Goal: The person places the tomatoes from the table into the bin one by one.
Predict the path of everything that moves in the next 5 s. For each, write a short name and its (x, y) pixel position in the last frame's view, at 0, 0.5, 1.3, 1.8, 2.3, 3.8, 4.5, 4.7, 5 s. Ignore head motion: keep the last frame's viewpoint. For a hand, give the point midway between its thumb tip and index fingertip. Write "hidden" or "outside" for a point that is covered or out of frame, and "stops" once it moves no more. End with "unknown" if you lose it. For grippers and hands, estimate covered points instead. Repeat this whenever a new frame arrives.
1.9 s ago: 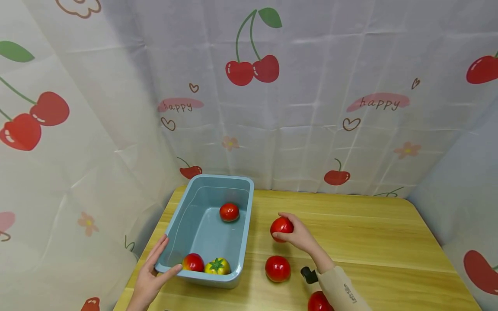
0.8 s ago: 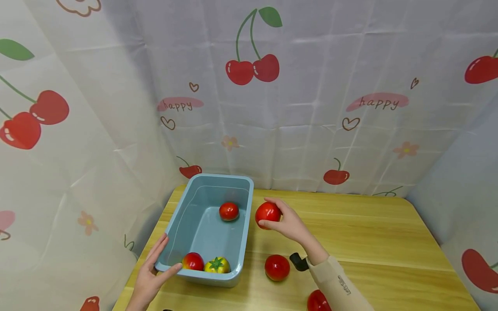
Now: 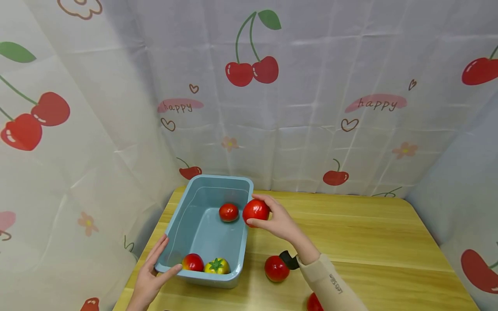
red tomato with yellow-green top: (255, 212) (247, 215) (240, 218) (236, 222) (212, 216) stops
right hand: (252, 208) (242, 210) (234, 214) (231, 218) (231, 218) (249, 217) (259, 225) (260, 228) (261, 233)

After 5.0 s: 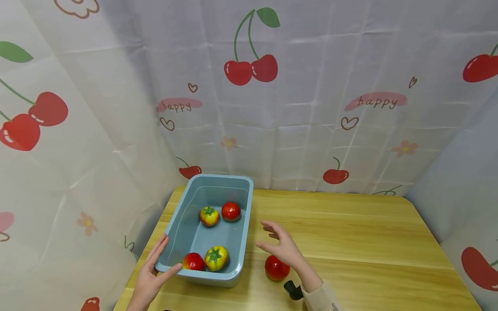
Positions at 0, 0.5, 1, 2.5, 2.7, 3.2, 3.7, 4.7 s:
glossy red tomato: (276, 268) (276, 268) (276, 268) (275, 261) (275, 258) (277, 247) (274, 232) (258, 218)
right hand: (261, 232) (264, 242) (267, 249) (271, 255) (271, 251) (272, 240) (270, 228) (253, 212)

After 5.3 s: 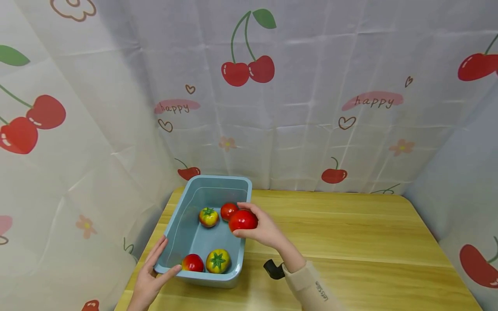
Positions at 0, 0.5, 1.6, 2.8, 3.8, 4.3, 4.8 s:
glossy red tomato: (243, 223) (236, 225) (230, 258) stops
right hand: (237, 218) (231, 221) (241, 217) (287, 226) (298, 252) (302, 267) (308, 277)

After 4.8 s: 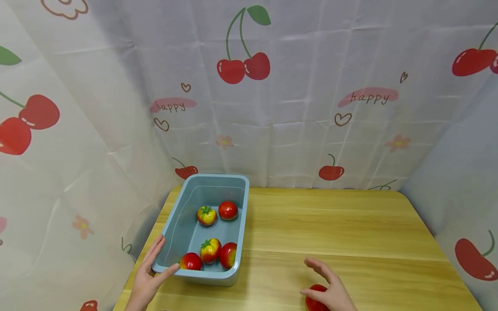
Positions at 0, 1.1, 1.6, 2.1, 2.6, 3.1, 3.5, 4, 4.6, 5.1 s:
glossy red tomato: (317, 298) (317, 297) (315, 296) (314, 293) (310, 276) (300, 252) (291, 235) (270, 222) (246, 218) (232, 222)
right hand: (306, 273) (306, 284) (304, 282) (303, 277) (300, 260) (292, 237) (282, 221) (262, 208) (236, 206) (221, 210)

